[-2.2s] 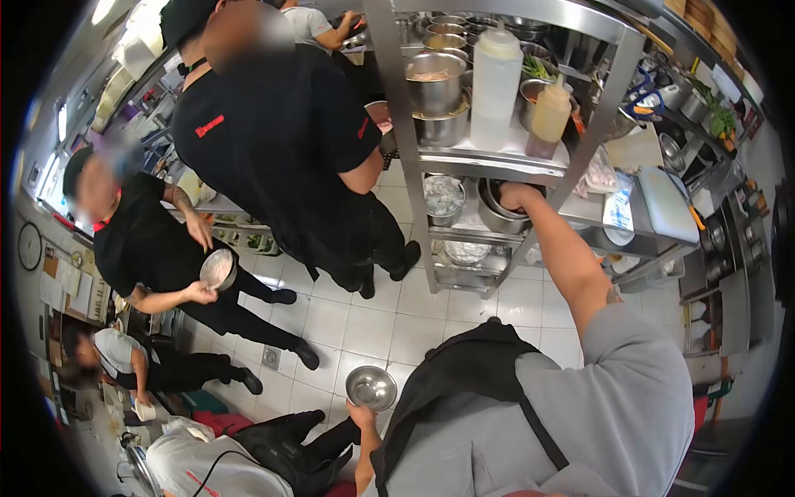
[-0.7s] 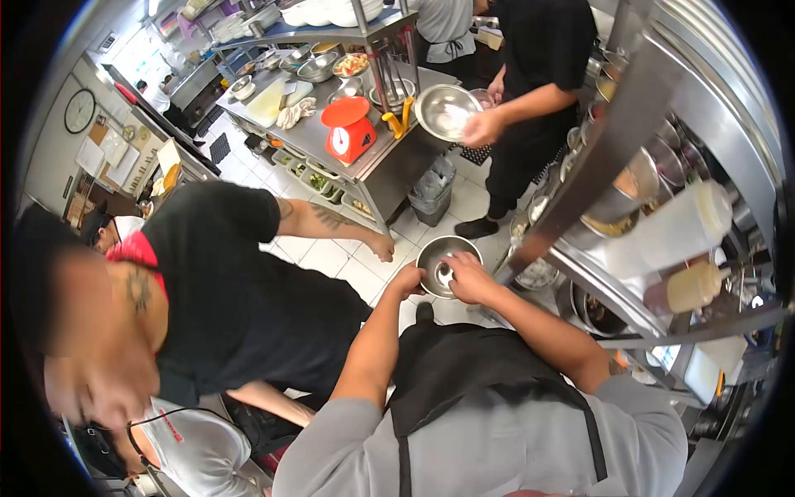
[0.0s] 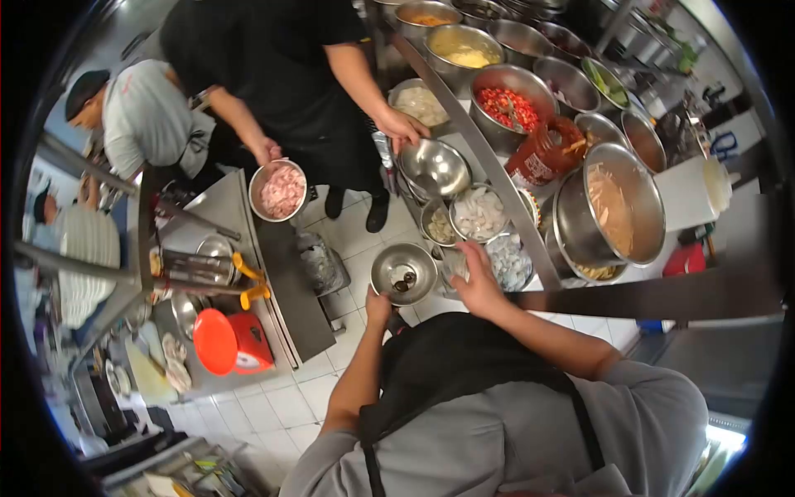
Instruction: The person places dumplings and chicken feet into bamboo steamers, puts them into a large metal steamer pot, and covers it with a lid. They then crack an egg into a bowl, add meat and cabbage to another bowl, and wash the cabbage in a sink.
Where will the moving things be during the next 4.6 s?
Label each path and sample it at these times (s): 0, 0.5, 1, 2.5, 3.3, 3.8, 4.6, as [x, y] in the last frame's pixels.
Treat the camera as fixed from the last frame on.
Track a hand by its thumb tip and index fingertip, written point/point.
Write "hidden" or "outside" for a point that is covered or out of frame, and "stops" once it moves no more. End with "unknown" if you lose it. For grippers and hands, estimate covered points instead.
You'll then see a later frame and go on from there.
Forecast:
stainless steel mixing bowl: [404, 273] [376, 249] [415, 221] [400, 226] [409, 224] [374, 253] [363, 268]
dark mushroom pieces: [405, 282] [374, 259] [405, 233] [401, 235] [414, 235] [383, 259] [372, 271]
white squid pieces: hidden hidden [491, 212] [390, 231] [403, 233] [368, 259] [357, 270]
left hand: [386, 294]/[382, 281] [351, 265]/[352, 251] [387, 226]/[392, 214] [372, 235]/[377, 221] [383, 235]/[389, 223] [346, 269]/[351, 252] [338, 283]/[342, 267]
right hand: [454, 277]/[462, 243] [480, 220]/[489, 203] [503, 194]/[509, 181] [495, 207]/[500, 198] [426, 223]/[422, 212] [502, 170]/[514, 175] [509, 165]/[516, 171]

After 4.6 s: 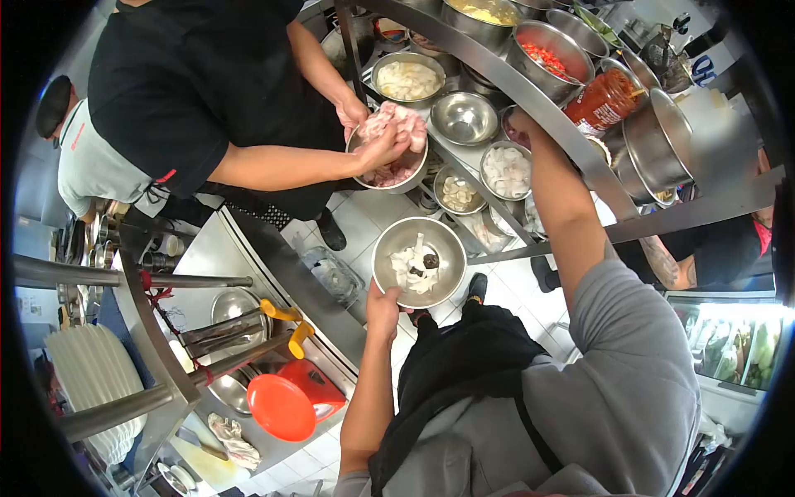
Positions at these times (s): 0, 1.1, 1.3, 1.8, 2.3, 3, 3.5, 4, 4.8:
stainless steel mixing bowl: [419, 262] [457, 204] [454, 205] [440, 218] [428, 222] [425, 265] [409, 263] [416, 255] [408, 266]
dark mushroom pieces: [430, 262] [465, 213] hidden hidden hidden hidden hidden hidden hidden
white squid pieces: [412, 267] [451, 213] [453, 222] [443, 235] [425, 212] [425, 259] [409, 258] [418, 248] hidden
pink raw meat slices: [513, 124] [507, 156] [444, 212] [432, 224] [414, 236] [420, 277] [405, 277] [411, 269] [405, 279]
left hand: [398, 288]/[393, 270] [435, 223]/[436, 207] [433, 224]/[432, 210] [419, 241]/[416, 223] [404, 245]/[399, 228] [406, 285]/[401, 273] [392, 289]/[385, 274] [398, 280]/[391, 265] [396, 287]/[385, 274]
right hand: [512, 117]/[518, 121] [513, 140]/[505, 136] [471, 199]/[463, 192] [460, 211]/[450, 199] [439, 252]/[432, 248] [522, 117]/[529, 109] [517, 126]/[523, 119] [523, 114]/[530, 112] [514, 104]/[510, 104]

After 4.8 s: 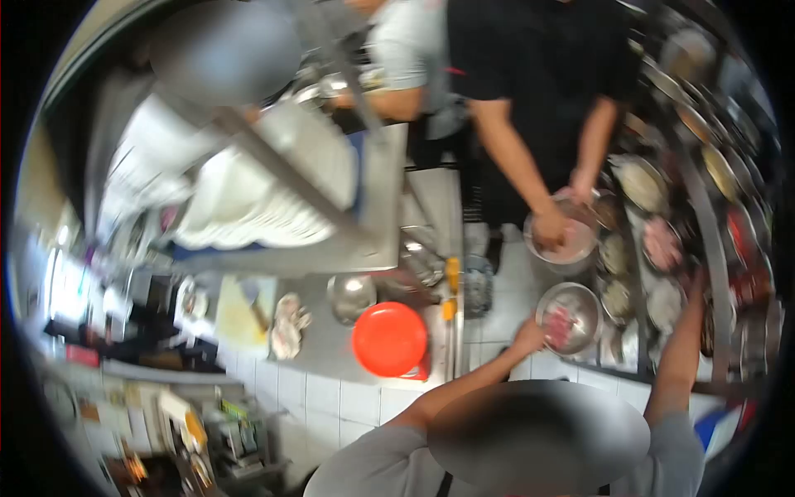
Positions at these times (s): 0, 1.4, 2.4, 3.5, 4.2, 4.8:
stainless steel mixing bowl: [569, 318] [489, 411] [479, 417] [476, 425] [456, 431] [384, 443]
pink raw meat slices: [559, 326] [485, 412] [478, 416] [476, 423] [453, 432] [383, 448]
left hand: [551, 325]/[548, 312] [472, 436]/[460, 418] [464, 440]/[455, 424] [462, 450]/[454, 436] [444, 457]/[431, 439] [374, 462]/[368, 448]
right hand: [694, 257]/[691, 255] [607, 288]/[614, 285] [631, 308]/[634, 301] [615, 293]/[616, 291] [613, 286]/[614, 282] [396, 436]/[393, 430]

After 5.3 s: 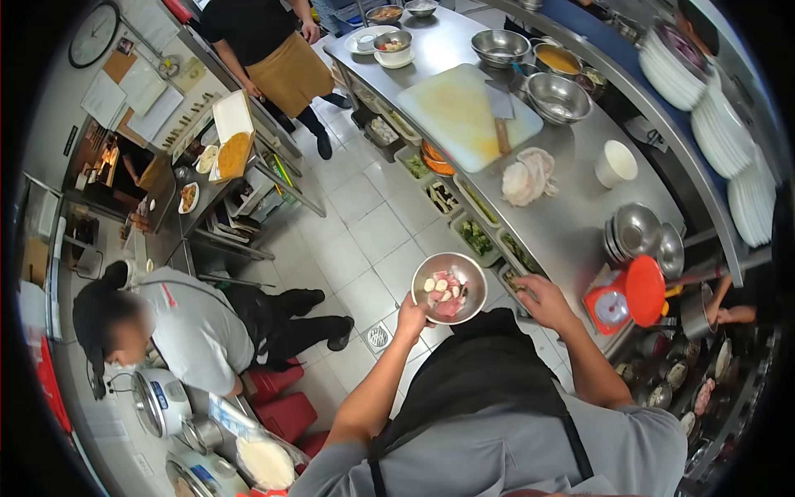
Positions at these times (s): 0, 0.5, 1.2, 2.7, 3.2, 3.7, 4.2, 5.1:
stainless steel mixing bowl: [448, 288] [345, 236] [351, 178] [339, 179] [366, 128] [370, 138] [369, 143] [367, 152]
pink raw meat slices: [445, 298] [345, 238] [349, 177] [339, 178] [362, 131] hidden hidden hidden
round pale fish cake slices: [441, 288] [341, 236] [347, 178] [336, 178] [362, 127] hidden hidden hidden
handful of chopped cabbage: hidden hidden [405, 104] [429, 120] [404, 116] [365, 131] [363, 141] [367, 155]
large cabbage leaf piece: hidden hidden hidden hidden hidden [370, 128] [362, 145] [357, 151]
left hand: [428, 305]/[425, 290] [331, 249]/[327, 245] [337, 185]/[335, 184] [324, 184]/[322, 182] [354, 134]/[353, 134] [357, 144]/[357, 143] [357, 148]/[358, 146] [351, 156]/[354, 153]
right hand: [520, 295]/[519, 282] [396, 175]/[397, 172] [401, 102]/[415, 99] [429, 109]/[439, 105] [406, 101]/[410, 104] [375, 127]/[373, 122] [365, 134]/[364, 125] [379, 134]/[383, 133]

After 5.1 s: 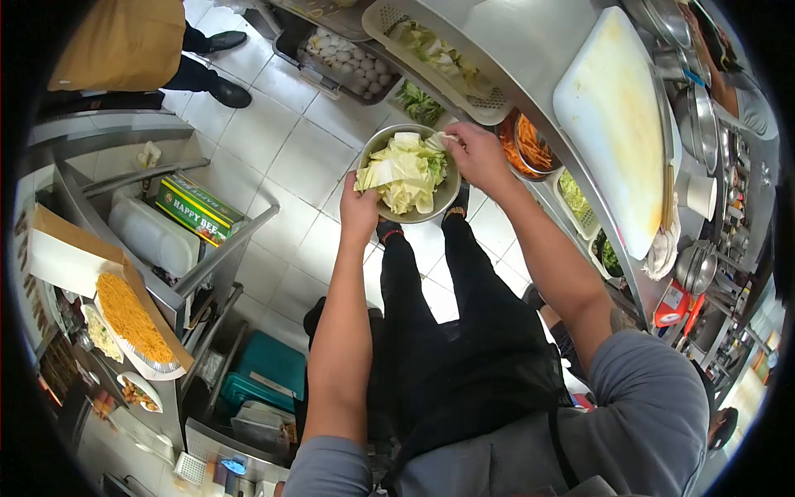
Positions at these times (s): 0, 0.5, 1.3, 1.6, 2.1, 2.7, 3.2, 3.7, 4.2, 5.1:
stainless steel mixing bowl: [409, 173] [427, 127] [440, 189] [443, 192] [449, 279] [461, 273] [450, 273] stops
handful of chopped cabbage: [406, 174] [423, 128] [434, 193] [440, 191] [445, 277] [457, 272] [446, 272] stops
large cabbage leaf piece: [383, 173] [399, 123] [433, 182] [486, 108] hidden hidden hidden hidden hidden hidden
left hand: [376, 191]/[372, 175] [392, 144]/[387, 129] [408, 198]/[405, 182] [408, 205]/[403, 186] [435, 298]/[428, 284] [445, 288]/[439, 274] [435, 288]/[427, 277] stops
right hand: [447, 142]/[448, 131] [501, 77]/[521, 59] [465, 176]/[455, 164] [499, 111]/[504, 100] [511, 262]/[509, 253] [503, 175]/[507, 164] [509, 171]/[514, 159] [512, 191]/[515, 183] [515, 184]/[514, 174] [502, 182]/[505, 170]

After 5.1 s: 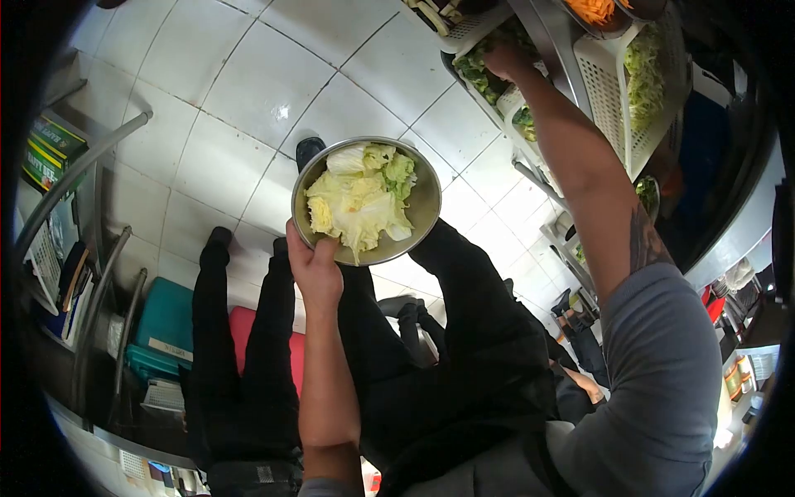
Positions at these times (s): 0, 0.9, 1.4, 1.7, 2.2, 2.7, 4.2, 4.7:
stainless steel mixing bowl: [366, 200] [376, 205] [375, 203] [374, 204] [372, 203] [399, 252] [575, 472] [594, 430]
handful of chopped cabbage: [360, 198] [370, 202] [367, 201] [367, 201] [366, 201] [385, 250] [581, 471] [601, 425]
handful of broccoli florets: hidden hidden hidden [496, 55] [505, 87] [525, 223] [585, 476] [602, 429]
left hand: [332, 235]/[316, 208] [340, 238]/[327, 210] [338, 238]/[324, 210] [337, 237]/[324, 212] [334, 240]/[322, 212] [338, 300]/[320, 261] [582, 476]/[589, 466] [606, 427]/[607, 421]
right hand: [482, 56]/[488, 42] [474, 62]/[488, 41] [487, 67]/[475, 53] [489, 59]/[484, 41] [492, 53]/[496, 37] [503, 267]/[533, 203] [572, 492]/[575, 488] [598, 438]/[596, 437]

